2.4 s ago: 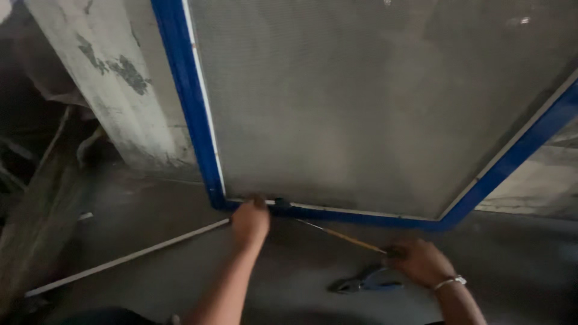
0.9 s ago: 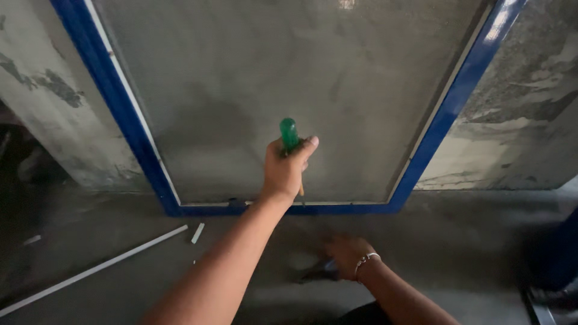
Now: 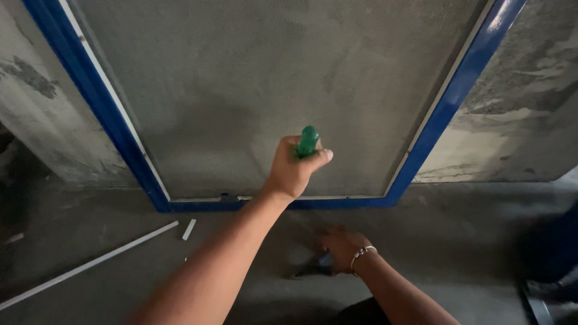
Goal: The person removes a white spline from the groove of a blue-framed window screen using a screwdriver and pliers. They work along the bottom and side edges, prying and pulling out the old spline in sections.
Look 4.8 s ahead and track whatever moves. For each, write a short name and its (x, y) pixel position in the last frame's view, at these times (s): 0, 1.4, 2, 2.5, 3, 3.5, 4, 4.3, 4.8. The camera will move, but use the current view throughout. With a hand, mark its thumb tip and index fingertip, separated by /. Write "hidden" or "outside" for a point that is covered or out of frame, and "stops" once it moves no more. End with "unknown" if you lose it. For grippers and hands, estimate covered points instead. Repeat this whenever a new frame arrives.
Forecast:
green-handled screwdriver with yellow shaft: (305, 152) (314, 149) (317, 153) (327, 146) (314, 145) (311, 140) (309, 137) (308, 137) (310, 144)
blue-handled pliers: (314, 267) (317, 248) (318, 250) (559, 80) (349, 122) (463, 25) (340, 114) (336, 106) (367, 177)
left hand: (328, 153)/(309, 168) (332, 156)/(313, 167) (336, 161)/(317, 170) (350, 153)/(330, 164) (336, 149)/(320, 159) (334, 144)/(317, 154) (332, 141)/(318, 151) (331, 138)/(319, 148) (331, 142)/(320, 154)
right hand: (334, 276)/(326, 250) (324, 261)/(333, 244) (327, 260)/(336, 249) (459, 132)/(448, 138) (390, 121)/(382, 105) (379, 86)/(372, 62) (394, 119)/(379, 101) (385, 122)/(379, 104) (384, 199)/(386, 195)

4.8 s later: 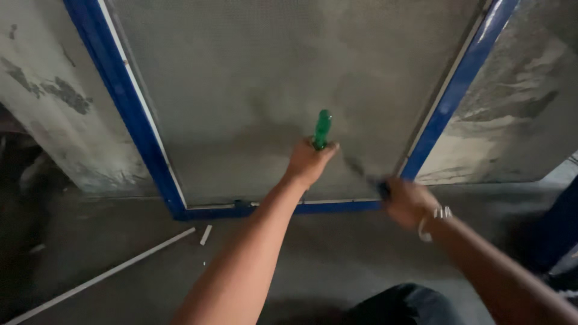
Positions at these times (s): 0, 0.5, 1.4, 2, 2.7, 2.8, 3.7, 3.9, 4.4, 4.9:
green-handled screwdriver with yellow shaft: (319, 150) (315, 156) (315, 270) (365, 202) (358, 253) (358, 252) (364, 212) (345, 237) (342, 229) (364, 215)
blue-handled pliers: (370, 179) (392, 246) stops
blue-framed window screen: (291, 97) (291, 97) (288, 103) (289, 104) (294, 109) (292, 111) (269, 96) (253, 99) stops
left hand: (336, 148)/(326, 159) (283, 215)/(283, 196) (284, 214)/(282, 195) (284, 215)/(281, 195) (283, 222)/(280, 196) (281, 222)/(280, 197) (272, 224)/(266, 195) (260, 224)/(255, 196) (263, 211)/(255, 197) (263, 209)/(255, 194)
right hand: (387, 198)/(387, 195) (353, 143)/(353, 135) (296, 280)/(290, 267) (392, 219)/(378, 208) (393, 282)/(382, 263) (394, 283)/(385, 263) (390, 224)/(380, 212) (378, 259)/(365, 239) (371, 248)/(359, 236) (391, 231)/(380, 211)

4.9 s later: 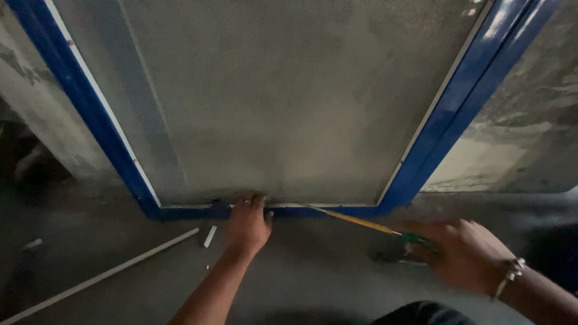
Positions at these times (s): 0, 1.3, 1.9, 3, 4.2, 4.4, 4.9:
green-handled screwdriver with yellow shaft: (379, 227) (307, 157) (305, 151) (321, 151) (312, 148) (315, 150) (309, 162)
blue-handled pliers: (397, 257) (397, 257) (391, 221) (355, 145) (350, 129) (384, 213) (393, 256)
left hand: (270, 212)/(262, 196) (325, 170)/(330, 171) (323, 162)/(330, 167) (334, 158)/(340, 162) (324, 152)/(330, 157) (328, 150)/(329, 151) (272, 213)/(268, 190)
right hand: (408, 247)/(397, 224) (402, 253)/(396, 220) (389, 243)/(385, 215) (405, 161)/(404, 141) (394, 161)/(388, 143) (400, 218)/(401, 213) (348, 117)/(333, 114)

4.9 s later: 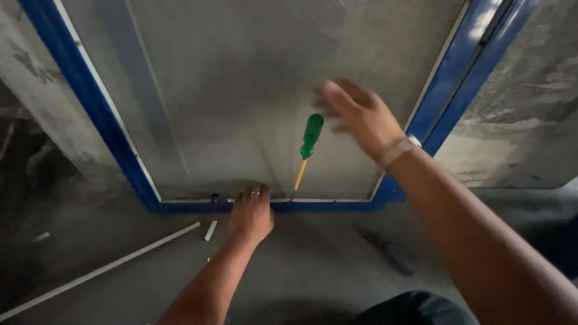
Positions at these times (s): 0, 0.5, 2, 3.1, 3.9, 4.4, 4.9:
green-handled screwdriver with yellow shaft: (305, 158) (286, 244) (359, 230) (359, 210) (354, 212) (357, 200) (346, 212)
blue-framed window screen: (264, 95) (264, 97) (272, 98) (267, 101) (269, 106) (268, 116) (265, 115)
left hand: (270, 209)/(267, 186) (266, 213)/(265, 187) (264, 222)/(263, 189) (172, 198)/(136, 188) (170, 207)/(137, 190) (171, 209)/(142, 191) (173, 207)/(151, 191)
right hand: (343, 113)/(329, 111) (249, 288)/(246, 282) (390, 249)/(375, 234) (395, 224)/(376, 209) (389, 224)/(376, 213) (393, 213)/(380, 202) (380, 223)/(371, 213)

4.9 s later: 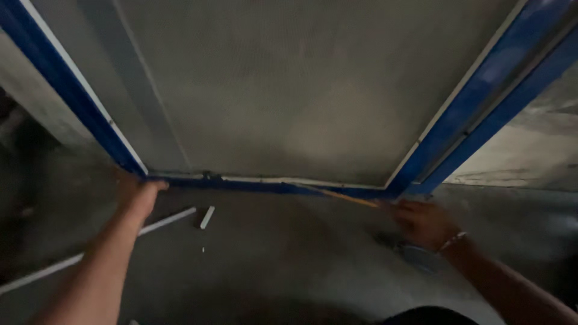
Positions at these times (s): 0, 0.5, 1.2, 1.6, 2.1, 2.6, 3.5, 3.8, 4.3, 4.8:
green-handled screwdriver with yellow shaft: (359, 201) (355, 195) (360, 197) (361, 191) (360, 192) (355, 190) (356, 177) (352, 190) (362, 191) (357, 193)
blue-framed window screen: (273, 83) (275, 67) (288, 68) (295, 62) (300, 61) (298, 59) (286, 68) (288, 72) (284, 64) (273, 67)
left hand: (166, 182)/(143, 164) (168, 185)/(145, 165) (172, 183)/(126, 162) (173, 183)/(133, 170) (175, 182)/(136, 161) (176, 182)/(148, 166) (179, 183)/(145, 168) (181, 182)/(144, 165) (181, 180)/(143, 165) (185, 178)/(148, 160)
right hand: (398, 218)/(389, 207) (391, 212)/(382, 200) (399, 214)/(385, 200) (395, 209)/(375, 191) (397, 209)/(374, 188) (392, 207)/(371, 187) (394, 191)/(375, 177) (387, 200)/(372, 189) (398, 209)/(378, 190) (396, 204)/(384, 192)

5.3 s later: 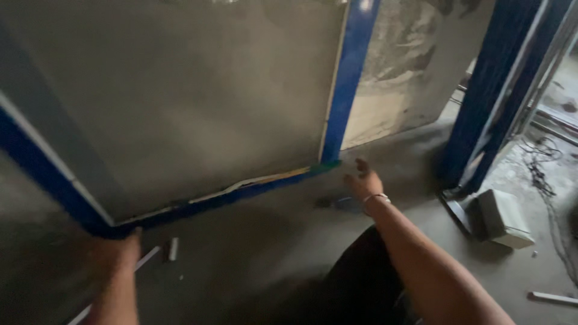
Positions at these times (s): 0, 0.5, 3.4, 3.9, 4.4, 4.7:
blue-framed window screen: (185, 95) (180, 85) (208, 77) stops
stack of blue window frames: (506, 90) (506, 90) (514, 29) (477, 74) stops
left hand: (141, 224)/(108, 224) (137, 218)/(94, 227) unknown
right hand: (344, 175)/(356, 158) (391, 141)/(382, 147) (429, 89)/(488, 80) (307, 173)/(313, 148) (309, 193)/(314, 158) (322, 176)/(329, 147)

